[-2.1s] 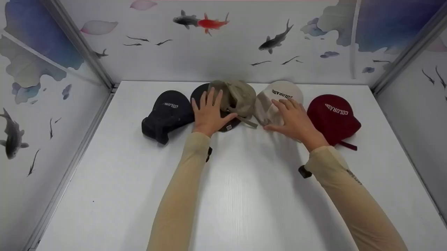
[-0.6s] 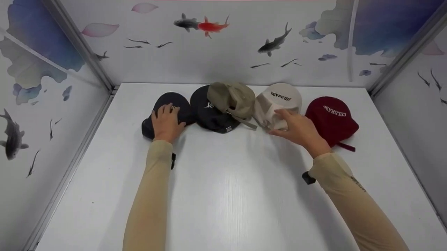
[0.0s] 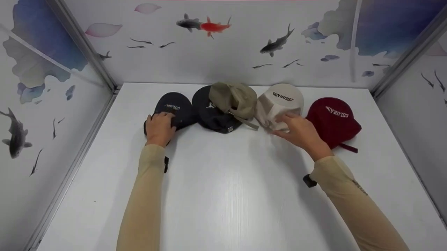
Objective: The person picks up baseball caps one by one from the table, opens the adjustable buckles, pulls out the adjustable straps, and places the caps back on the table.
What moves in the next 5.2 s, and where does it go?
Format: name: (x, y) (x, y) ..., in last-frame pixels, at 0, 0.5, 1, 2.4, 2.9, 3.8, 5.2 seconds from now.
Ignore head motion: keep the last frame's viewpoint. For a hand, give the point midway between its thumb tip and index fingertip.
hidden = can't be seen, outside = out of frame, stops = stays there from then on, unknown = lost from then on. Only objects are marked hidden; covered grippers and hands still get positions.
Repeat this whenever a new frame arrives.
dark navy baseball cap: (171, 115) (173, 118) (171, 124) (194, 131) (211, 138) (235, 146) (237, 143)
left hand: (179, 122) (173, 124) (166, 115) (188, 112) (209, 119) (237, 129) (241, 127)
right hand: (277, 128) (273, 131) (270, 133) (262, 144) (261, 147) (256, 154) (261, 144)

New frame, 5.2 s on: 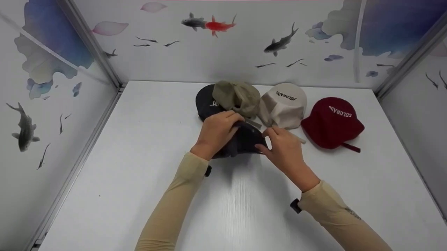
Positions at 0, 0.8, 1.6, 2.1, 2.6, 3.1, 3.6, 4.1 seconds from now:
left hand: (244, 124) (242, 119) (240, 132) (241, 142) (237, 144) (236, 145) (237, 143) (239, 143)
right hand: (264, 141) (264, 143) (268, 142) (270, 142) (271, 142) (271, 144) (263, 149) (253, 160)

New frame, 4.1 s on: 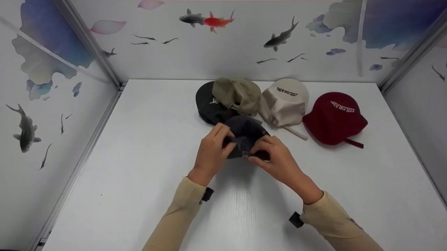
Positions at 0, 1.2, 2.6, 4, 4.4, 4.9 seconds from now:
dark navy baseball cap: (246, 135) (243, 133) (248, 129) (252, 129) stops
left hand: (239, 140) (235, 137) (253, 147) stops
right hand: (253, 157) (257, 151) stops

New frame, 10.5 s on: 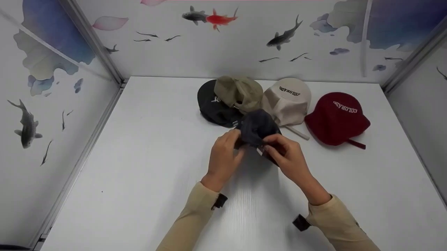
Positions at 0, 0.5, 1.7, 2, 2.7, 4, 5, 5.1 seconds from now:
left hand: (249, 140) (246, 139) (254, 143) (255, 146) (254, 145) (242, 139) (237, 137) (237, 137)

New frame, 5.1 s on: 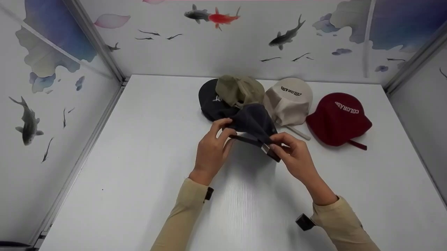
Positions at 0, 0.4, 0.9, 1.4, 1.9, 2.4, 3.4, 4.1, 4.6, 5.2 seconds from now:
left hand: (239, 136) (236, 136) (236, 137) (244, 145) (251, 146) (252, 146) (248, 146) (242, 145) (239, 146) (234, 146)

